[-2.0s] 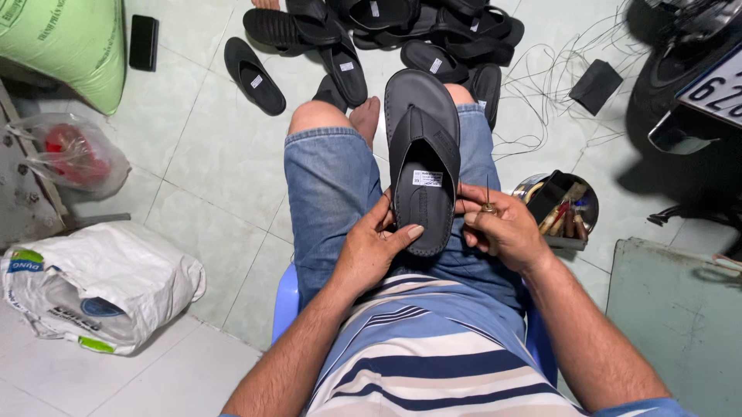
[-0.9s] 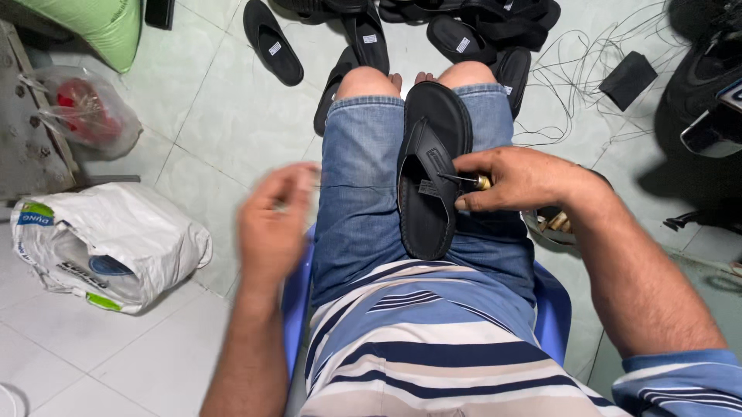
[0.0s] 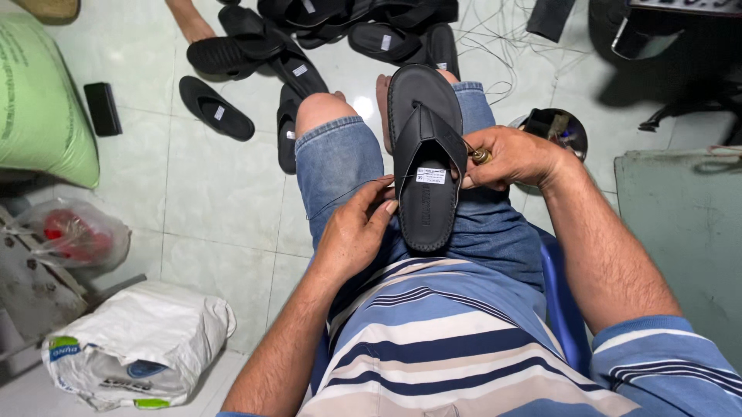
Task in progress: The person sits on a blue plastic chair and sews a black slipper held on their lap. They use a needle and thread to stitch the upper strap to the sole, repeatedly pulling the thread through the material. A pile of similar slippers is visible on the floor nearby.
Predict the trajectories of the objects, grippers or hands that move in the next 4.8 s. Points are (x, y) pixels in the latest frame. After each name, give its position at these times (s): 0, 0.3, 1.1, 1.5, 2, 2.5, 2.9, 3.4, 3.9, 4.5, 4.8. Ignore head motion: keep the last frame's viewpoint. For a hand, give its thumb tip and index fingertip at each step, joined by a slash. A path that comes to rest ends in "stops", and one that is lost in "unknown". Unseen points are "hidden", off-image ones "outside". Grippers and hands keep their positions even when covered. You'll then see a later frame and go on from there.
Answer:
black thong slipper: (425, 158) (432, 155) (406, 158) (393, 161) (395, 157) (388, 154) (390, 157) (390, 159) (387, 157) (387, 145) (386, 141)
wooden-handled sewing awl: (479, 155) (483, 153) (445, 173) (488, 146) (422, 177) (479, 137) (448, 165) (423, 155) (467, 159) (627, 136) (628, 140)
black sewing thread: (392, 192) (399, 195) (415, 197) (433, 175) (404, 193) (424, 164) (342, 188) (340, 187) (432, 166) (465, 166) (482, 156)
left hand: (392, 204)/(395, 177) (396, 204)/(399, 179) (411, 208)/(408, 209) (400, 198)/(400, 205) (405, 204)/(401, 208) (399, 193)/(399, 199) (404, 195)/(401, 199) (405, 196)/(402, 198) (401, 192)/(397, 199) (427, 200)/(417, 171) (435, 179)/(435, 178)
right hand: (462, 190)/(465, 173) (465, 186)/(466, 169) (426, 192)/(420, 179) (452, 156)/(451, 148) (417, 194)/(415, 193) (446, 140)/(444, 136) (431, 174)/(409, 143) (422, 165)/(409, 154) (462, 170)/(472, 164) (595, 157)/(607, 134) (592, 157)/(575, 129)

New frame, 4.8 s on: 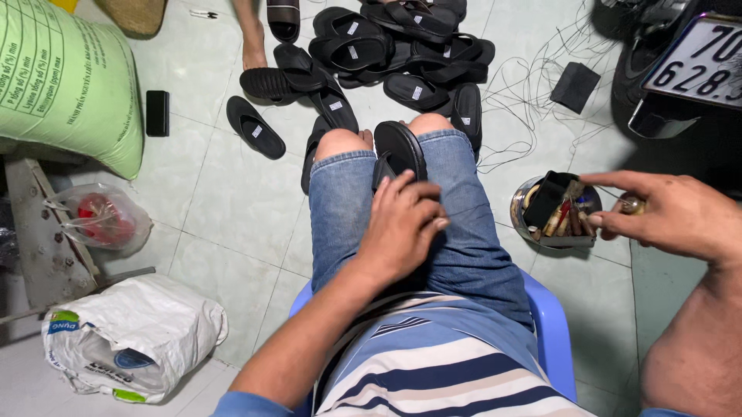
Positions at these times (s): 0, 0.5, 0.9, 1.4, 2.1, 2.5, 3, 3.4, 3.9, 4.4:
black thong slipper: (400, 176) (402, 191) (400, 207) (402, 202) stops
wooden-handled sewing awl: (631, 205) (478, 163) (421, 182) (444, 200) (444, 217) (443, 214) (442, 212) (434, 213) (428, 219) (427, 216)
black sewing thread: (487, 202) (345, 212) hidden hidden hidden hidden hidden (417, 215) (412, 221) (415, 213)
left hand: (439, 216)/(440, 215) (14, 259)/(5, 264) (373, 235)/(351, 197) (417, 236)/(409, 211) (421, 235)/(415, 227) (424, 231)/(413, 225) (425, 229)/(414, 226) (424, 227)/(414, 224) (407, 237)/(402, 234) (410, 219)/(413, 204)
right hand: (594, 217)/(581, 188) (447, 169)/(455, 135) (405, 191)/(402, 138) (445, 204)/(430, 188) (457, 228)/(435, 215) (460, 223)/(436, 213) (456, 223)/(436, 213) (444, 219)/(429, 211) (441, 230)/(430, 221) (434, 230)/(426, 220)

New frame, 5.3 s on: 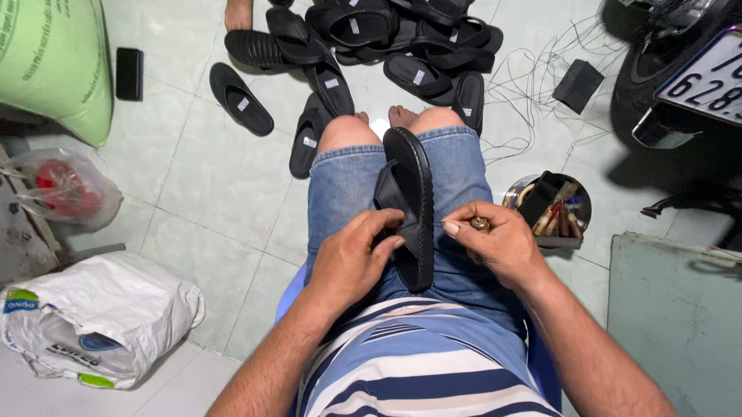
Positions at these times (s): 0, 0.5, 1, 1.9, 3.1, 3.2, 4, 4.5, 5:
wooden-handled sewing awl: (479, 222) (450, 231) (649, 183) (472, 228) (444, 218) (442, 219) (435, 220) (439, 223) (438, 228)
black sewing thread: (437, 225) (412, 229) (464, 220) (432, 219) hidden hidden (419, 222) (436, 231) (425, 220)
left hand: (401, 240)/(402, 213) (407, 256)/(406, 221) (378, 238)/(387, 238) (412, 230)/(412, 211) (423, 237)/(419, 224) (423, 235)/(420, 226) (409, 236)/(406, 233) (429, 235)/(436, 231) (413, 227)/(432, 205)
right hand: (444, 231)/(443, 224) (424, 231)/(414, 229) (668, 127)/(687, 117) (441, 226)/(434, 219) (459, 230)/(436, 217) (459, 231)/(437, 218) (445, 234)/(433, 220) (443, 233)/(432, 221) (450, 241)/(434, 226)

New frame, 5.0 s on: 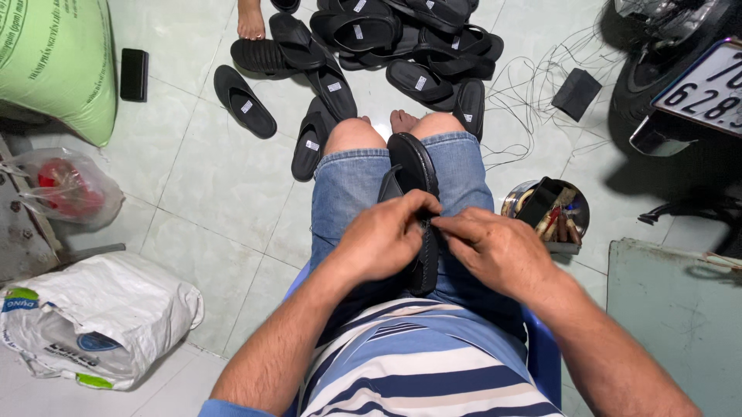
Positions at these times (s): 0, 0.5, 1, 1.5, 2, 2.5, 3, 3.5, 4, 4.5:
wooden-handled sewing awl: (441, 228) (480, 217) (442, 233) (661, 181) (468, 222) (475, 231) (453, 224) (445, 219) (447, 220) (438, 218)
black sewing thread: (429, 220) (439, 220) (407, 228) (465, 212) (436, 221) (441, 228) (296, 220) (335, 221) (375, 223) (417, 225)
left hand: (417, 227)/(435, 206) (420, 248)/(413, 214) (409, 243)/(403, 217) (385, 241)/(387, 246) (387, 256)/(403, 260) (415, 238)/(421, 209) (171, 197)/(146, 193) (425, 232)/(425, 225) (430, 228)/(435, 218) (406, 246)/(406, 245)
right hand: (453, 241)/(437, 226) (445, 230)/(445, 222) (423, 233)/(411, 229) (683, 130)/(694, 128) (441, 223)/(437, 214) (450, 232)/(448, 228) (470, 235)/(444, 216) (463, 230)/(442, 221) (458, 229)/(442, 216) (449, 233)/(435, 219)

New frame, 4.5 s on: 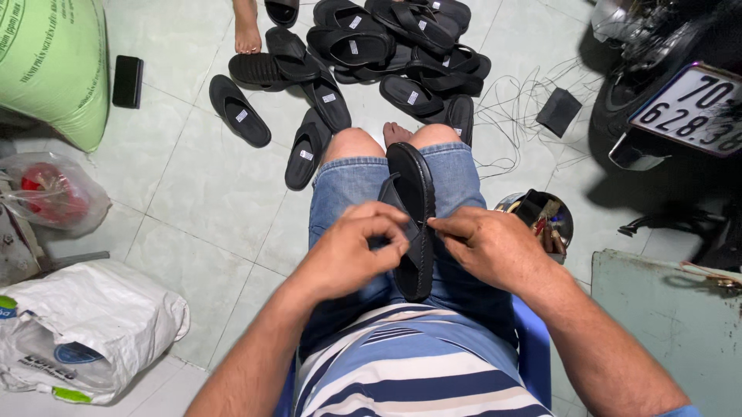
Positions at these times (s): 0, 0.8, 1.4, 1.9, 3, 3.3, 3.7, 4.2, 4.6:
wooden-handled sewing awl: (432, 225) (489, 221) (460, 234) (432, 236) (454, 218) (463, 225) (464, 225) (436, 221) (439, 219)
black sewing thread: (414, 229) (455, 218) (436, 228) (406, 230) (440, 211) (433, 220) (429, 232) hidden hidden
left hand: (404, 249)/(403, 249) (417, 223)/(437, 201) (403, 243)/(404, 215) (404, 228)/(399, 207) (383, 229)/(402, 236) (413, 232)/(414, 215) (419, 243)/(424, 228) (378, 224)/(374, 200) (420, 233)/(422, 226)
right hand: (443, 239)/(430, 226) (495, 237)/(475, 213) (443, 236)/(445, 237) (415, 230)/(409, 224) (435, 224)/(437, 221) (435, 226)/(435, 224) (443, 224)/(433, 214) (452, 234)/(435, 223) (457, 228)/(436, 221)

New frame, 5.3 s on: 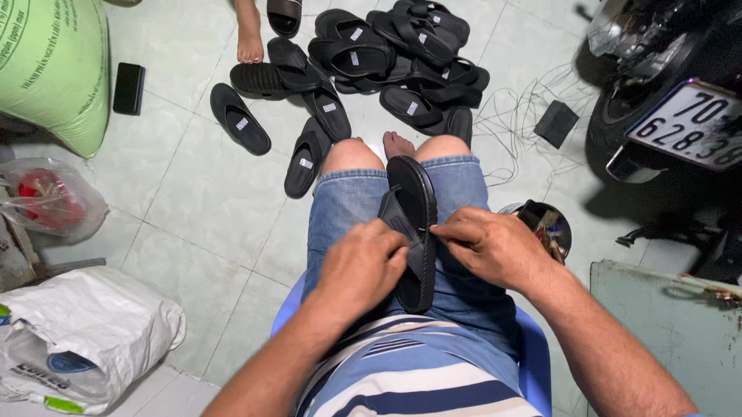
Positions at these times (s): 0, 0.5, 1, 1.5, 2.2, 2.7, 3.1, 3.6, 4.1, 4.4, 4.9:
wooden-handled sewing awl: (437, 233) (435, 233) (488, 234) (461, 242) (481, 222) (472, 231) (470, 238) (464, 223) (442, 229) (449, 224) (444, 232)
black sewing thread: (416, 237) (419, 229) (444, 223) (413, 243) (444, 227) (454, 214) (433, 230) (302, 211) (349, 219) (379, 225) (432, 234)
left hand: (407, 252)/(404, 248) (412, 235)/(418, 213) (406, 230)/(421, 212) (402, 255)/(399, 220) (383, 253)/(389, 254) (412, 241)/(409, 220) (406, 239)/(419, 225) (208, 200)/(199, 189) (422, 244)/(424, 234) (435, 238)/(437, 231) (423, 243)/(425, 238)
right hand: (445, 241)/(434, 232) (446, 244)/(434, 234) (461, 250)/(452, 227) (432, 248)/(419, 240) (492, 213)/(482, 190) (446, 234)/(440, 231) (444, 241)/(441, 236) (481, 236)/(457, 221) (461, 240)/(441, 230) (464, 237)/(446, 226) (453, 241)/(442, 231)

